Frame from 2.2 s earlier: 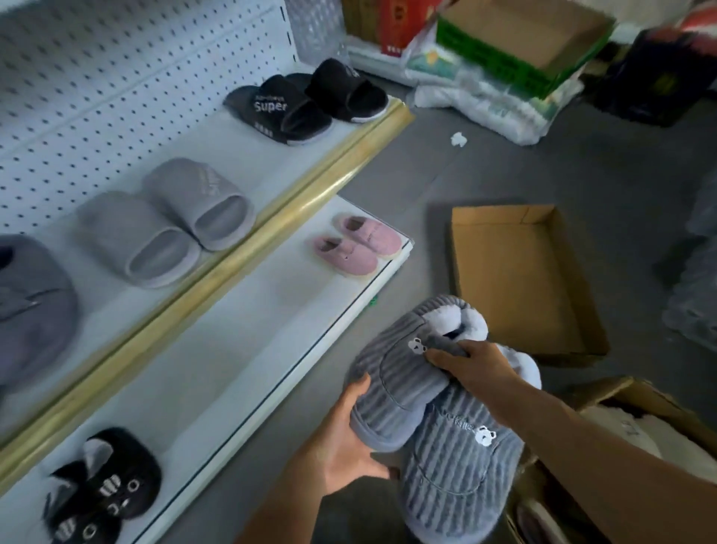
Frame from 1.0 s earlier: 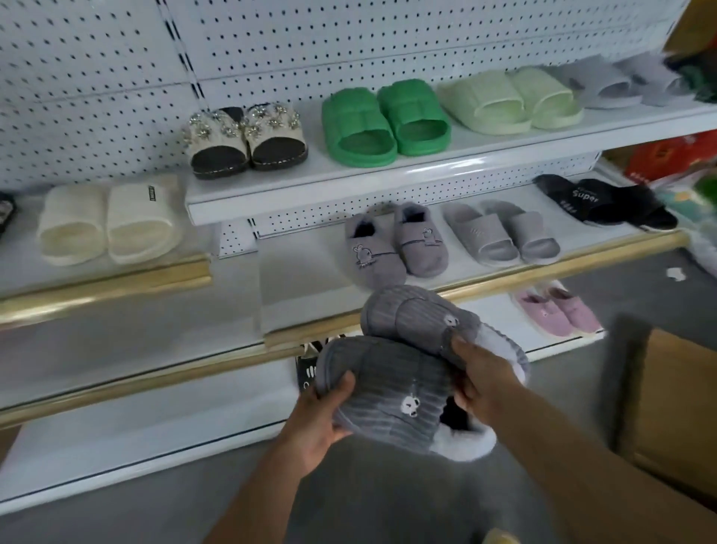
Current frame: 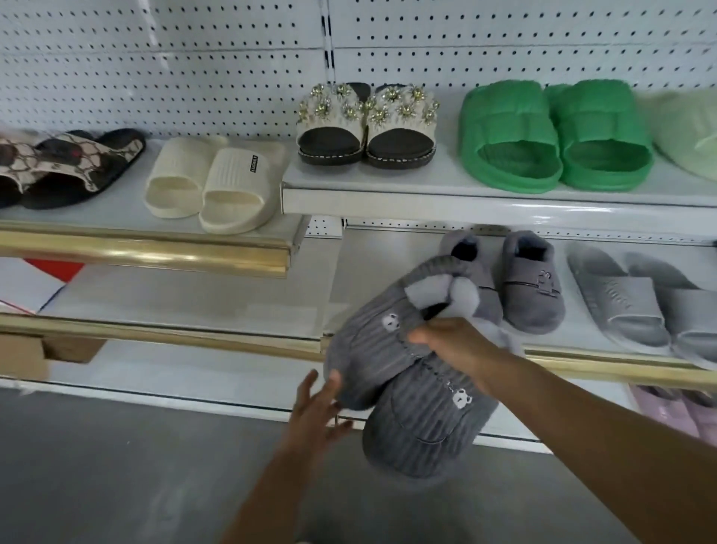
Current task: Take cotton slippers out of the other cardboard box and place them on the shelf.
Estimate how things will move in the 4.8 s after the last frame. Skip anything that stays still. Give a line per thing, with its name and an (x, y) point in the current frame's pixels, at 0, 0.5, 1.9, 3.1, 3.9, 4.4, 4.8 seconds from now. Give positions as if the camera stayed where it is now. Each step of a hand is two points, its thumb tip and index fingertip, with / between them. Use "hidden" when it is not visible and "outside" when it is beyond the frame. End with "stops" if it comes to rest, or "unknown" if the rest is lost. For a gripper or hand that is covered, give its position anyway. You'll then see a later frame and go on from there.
pair of gray ribbed slippers: (417, 365) (354, 315) (359, 291) hidden hidden hidden hidden
left hand: (347, 374)/(329, 368) (301, 320)/(299, 310) (316, 287)/(300, 282) outside outside outside outside
right hand: (405, 335)/(410, 346) (329, 283)/(344, 289) (397, 308)/(412, 276) outside outside outside outside

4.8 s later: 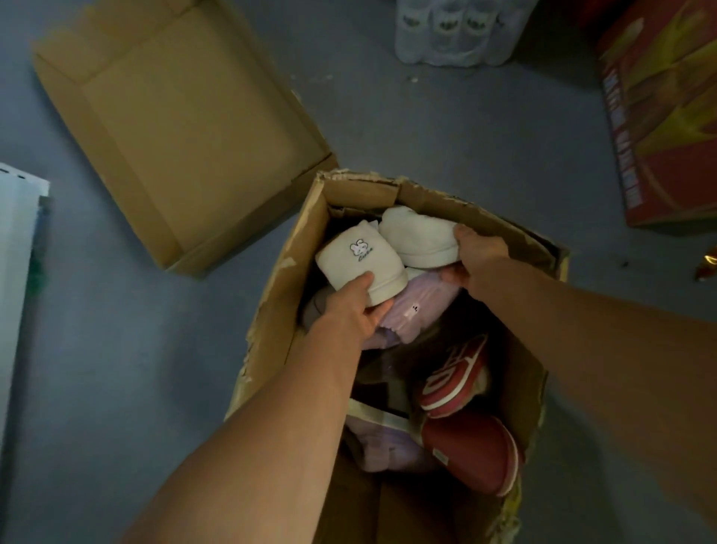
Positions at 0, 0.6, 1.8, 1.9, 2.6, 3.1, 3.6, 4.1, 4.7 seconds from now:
cream bunny slipper: (362, 261) (350, 309) hidden hidden hidden hidden hidden outside outside
cream bunny slipper: (421, 238) (464, 253) hidden hidden hidden hidden hidden outside outside
left hand: (380, 272)/(372, 279) (385, 400)/(352, 353) unknown
right hand: (453, 221)/(465, 238) (520, 338)/(511, 307) unknown

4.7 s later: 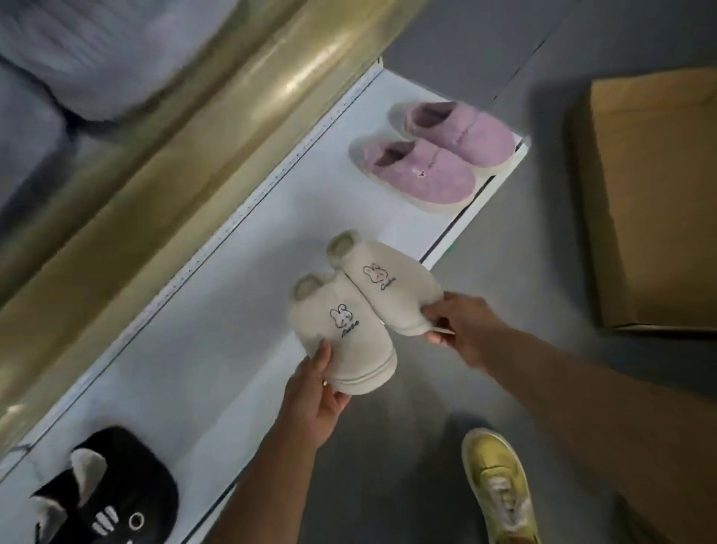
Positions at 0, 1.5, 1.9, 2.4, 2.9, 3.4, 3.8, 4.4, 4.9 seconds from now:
cream bunny slipper: (342, 332) (317, 286) stops
cream bunny slipper: (385, 282) (351, 247) stops
left hand: (331, 345)/(338, 341) (474, 407)/(481, 402) outside outside outside outside outside outside outside
right hand: (420, 316)/(420, 301) (561, 407)/(551, 393) outside outside outside outside outside outside outside

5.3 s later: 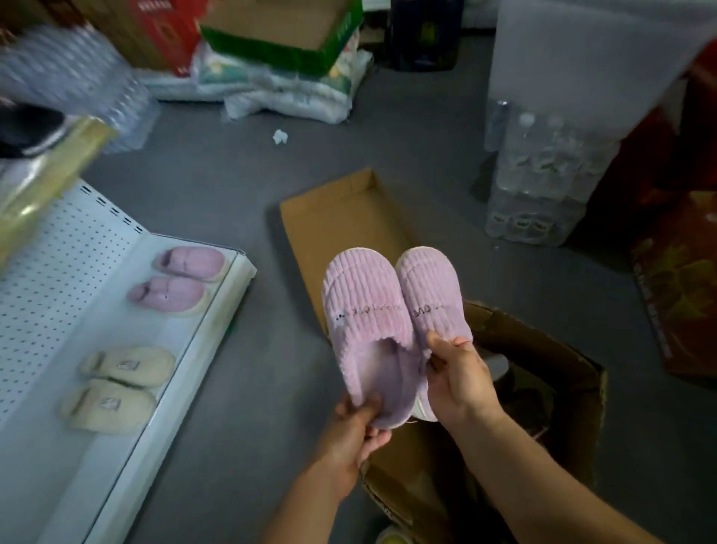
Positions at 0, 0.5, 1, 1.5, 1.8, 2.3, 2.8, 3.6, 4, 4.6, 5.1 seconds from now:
pink ribbed slipper: (371, 334) (310, 328) outside hidden hidden hidden outside outside outside (64, 499) (37, 503)
pink ribbed slipper: (434, 314) (355, 274) outside hidden hidden hidden hidden outside outside outside outside
left hand: (381, 402)/(380, 397) (324, 440)/(305, 418) outside unknown
right hand: (423, 342)/(438, 344) (302, 343)/(331, 321) outside unknown

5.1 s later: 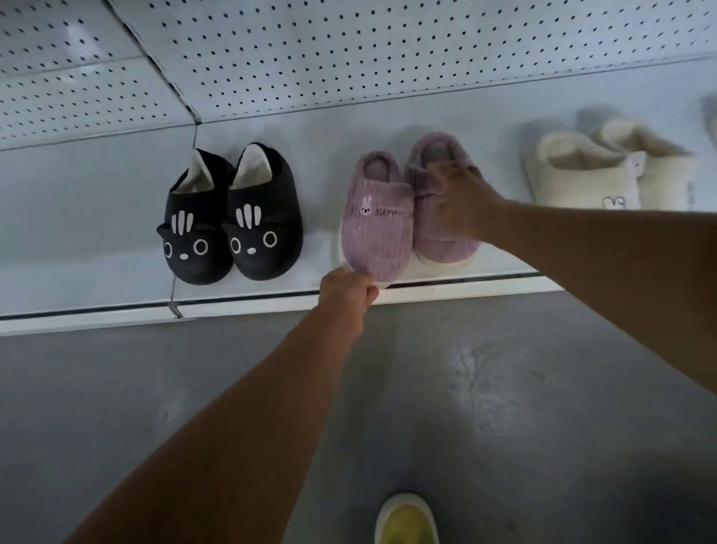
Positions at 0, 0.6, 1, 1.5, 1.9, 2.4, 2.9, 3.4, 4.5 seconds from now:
left hand: (375, 278)/(367, 275) (435, 310)/(444, 316) (698, 492)/(692, 472) outside outside outside outside outside unknown
right hand: (433, 204)/(423, 181) (550, 294)/(525, 247) outside outside unknown

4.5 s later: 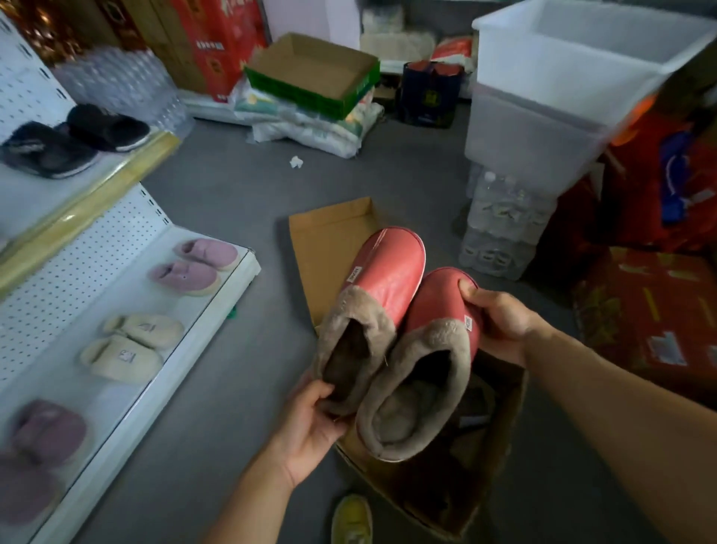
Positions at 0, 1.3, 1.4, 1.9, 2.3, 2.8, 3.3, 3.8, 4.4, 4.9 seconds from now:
red fur-lined slipper: (370, 314) hidden hidden hidden hidden outside outside outside outside outside
red fur-lined slipper: (421, 361) hidden hidden hidden outside outside outside outside outside outside

